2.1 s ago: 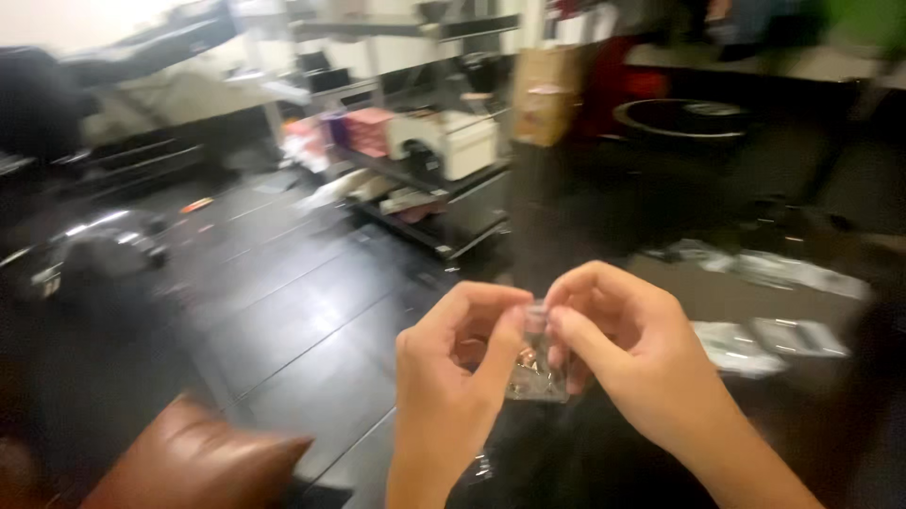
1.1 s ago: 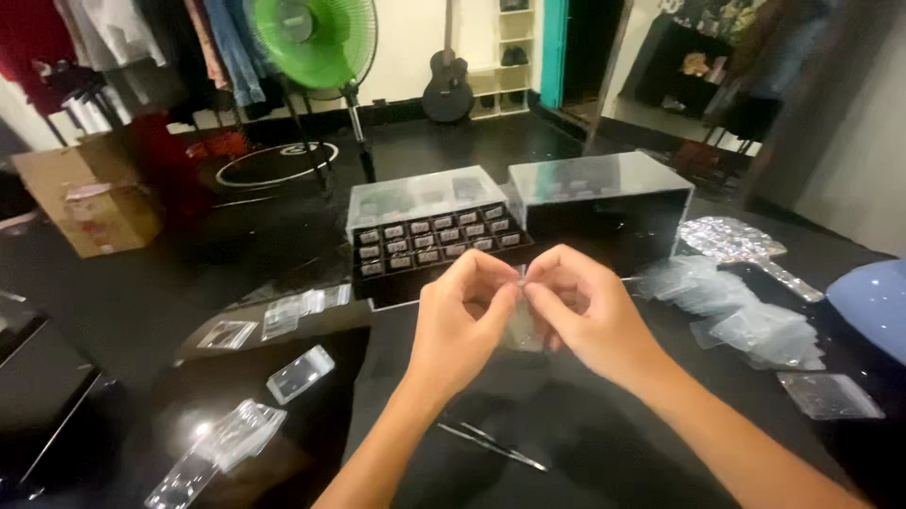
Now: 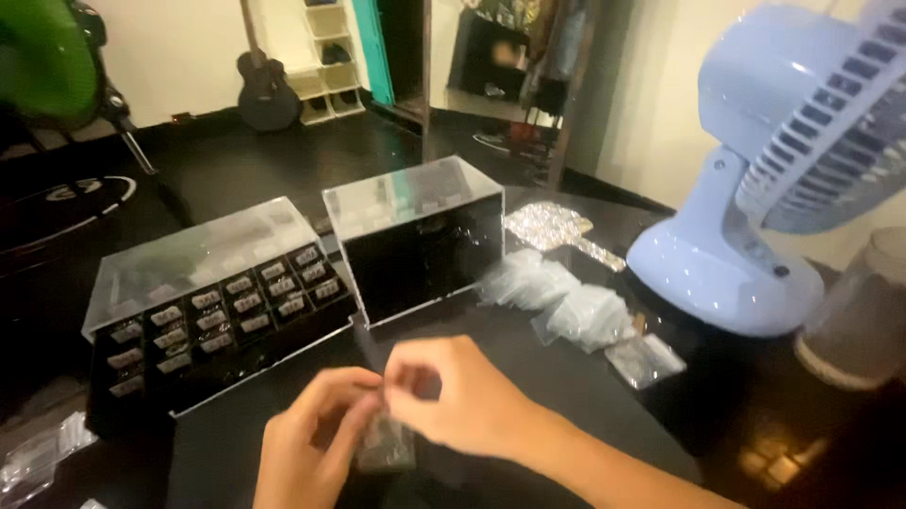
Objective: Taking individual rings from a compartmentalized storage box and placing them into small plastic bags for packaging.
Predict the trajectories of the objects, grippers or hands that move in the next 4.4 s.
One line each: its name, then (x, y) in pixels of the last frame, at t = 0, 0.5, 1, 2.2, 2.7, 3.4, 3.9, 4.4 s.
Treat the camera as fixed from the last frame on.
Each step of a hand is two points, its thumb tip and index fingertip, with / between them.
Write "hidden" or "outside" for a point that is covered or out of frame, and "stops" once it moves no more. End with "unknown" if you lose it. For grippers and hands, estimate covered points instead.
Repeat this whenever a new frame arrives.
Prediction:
small clear zip bag with jewelry: (385, 430) (748, 385) outside stops
small clear zip bag: hidden hidden hidden (655, 410) (665, 423) (664, 418) (689, 414) (687, 410)
left hand: (375, 402)/(381, 388) (451, 395)/(467, 380) (616, 368)/(599, 386) (652, 413)/(658, 388) (688, 402)/(699, 396) (709, 429)/(703, 413) (695, 403)/(692, 401) (673, 396)/(681, 404)
right hand: (390, 394)/(394, 409) (763, 382)/(763, 398) (765, 432)/(763, 417) (679, 402)/(664, 403) (697, 409)/(682, 412) (695, 413)/(698, 413) (688, 411)/(696, 418) (691, 414)/(695, 421)

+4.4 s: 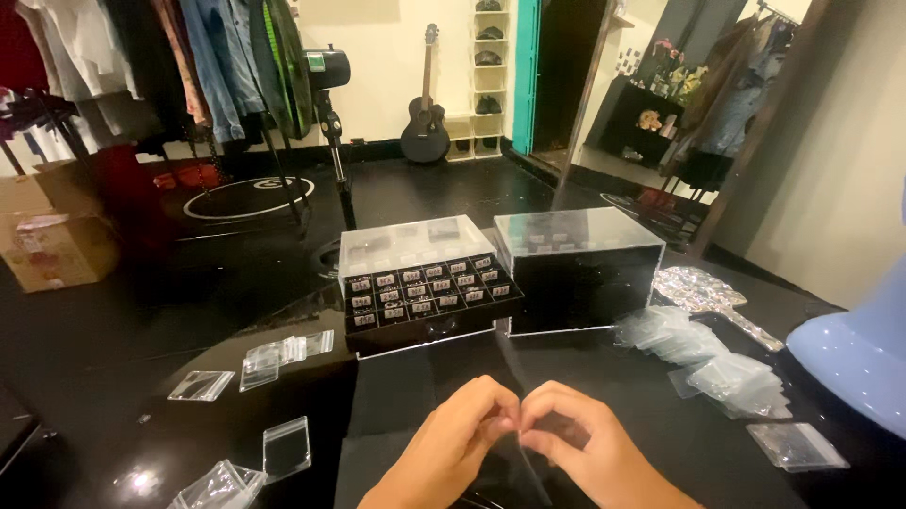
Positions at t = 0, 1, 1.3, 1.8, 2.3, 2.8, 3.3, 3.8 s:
small clear zip bag: (515, 431) (510, 421) (506, 420) (507, 421) (505, 418) (463, 379) (475, 388) (481, 392)
left hand: (501, 421)/(508, 429) (509, 433)/(521, 420) (509, 427)/(517, 421) (505, 433)/(515, 425) (505, 425)/(515, 423) (448, 362)/(486, 360) (459, 368)/(498, 363) (461, 370)/(505, 370)
right hand: (519, 434)/(523, 440) (526, 358)/(516, 356) (445, 267)/(447, 278) (439, 276)/(438, 280) (437, 272)/(441, 276) (467, 297)/(471, 303) (480, 354)/(488, 364) (480, 356)/(482, 355)

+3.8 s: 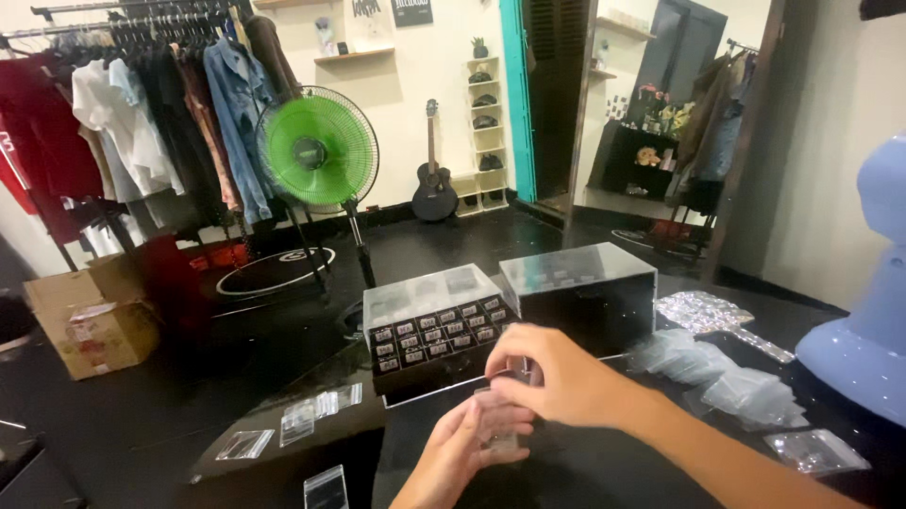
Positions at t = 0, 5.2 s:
small clear zip bag: (497, 420) (786, 419)
left hand: (477, 401)/(518, 400) (550, 443)/(533, 461)
right hand: (492, 386)/(494, 385) (761, 425)/(760, 402)

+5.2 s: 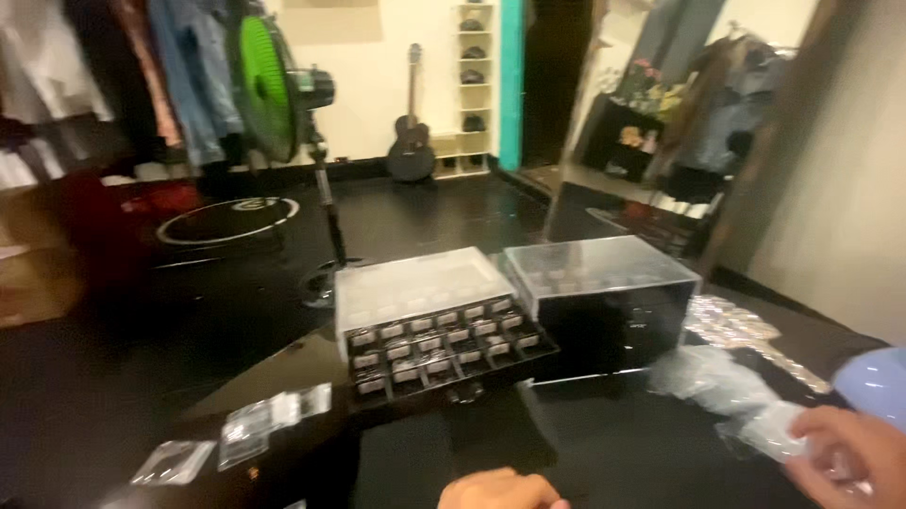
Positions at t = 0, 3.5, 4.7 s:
left hand: (573, 497)/outside (541, 472)/(540, 434) (564, 476)/(570, 466)
right hand: (789, 464)/(793, 438) (538, 473)/(557, 484) (464, 319)/(458, 320)

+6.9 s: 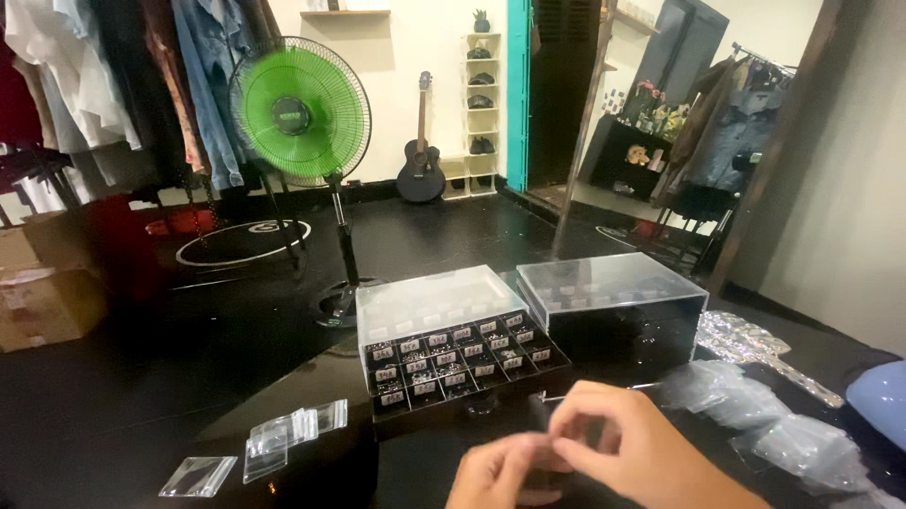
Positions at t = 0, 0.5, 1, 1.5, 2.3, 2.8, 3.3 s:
small clear zip bag: (542, 469) (572, 494) outside outside outside outside outside
left hand: (531, 439)/(564, 448) (571, 486)/(561, 508) (571, 497)/outside (551, 494)/outside (552, 494)/outside (547, 504)/outside outside
right hand: (556, 445)/(554, 449) (582, 488)/(587, 496) (580, 491)/(586, 502) (581, 492)/(584, 507) (579, 488)/(580, 505) (571, 491)/(574, 508) outside

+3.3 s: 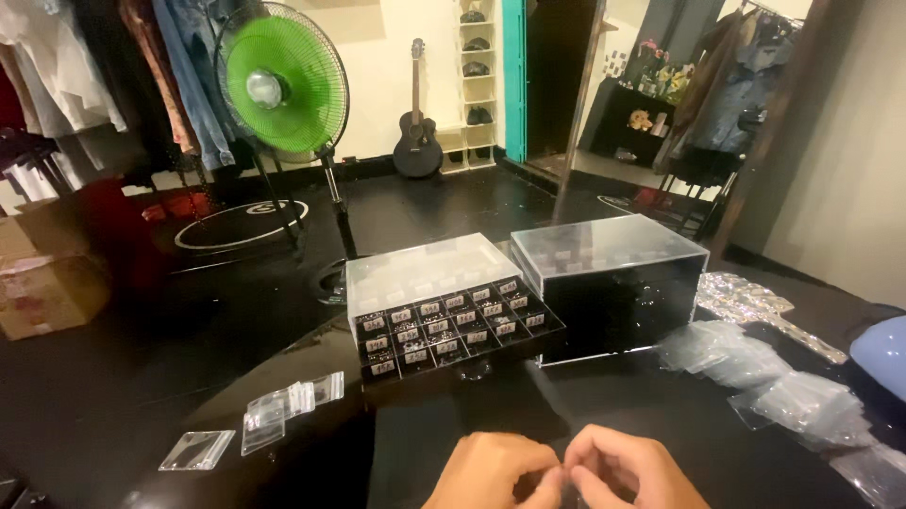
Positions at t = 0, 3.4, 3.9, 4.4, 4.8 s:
left hand: (550, 477)/(515, 494) (536, 473)/(557, 474) (557, 477)/(547, 462) (555, 464)/(543, 472) (548, 466)/(540, 468)

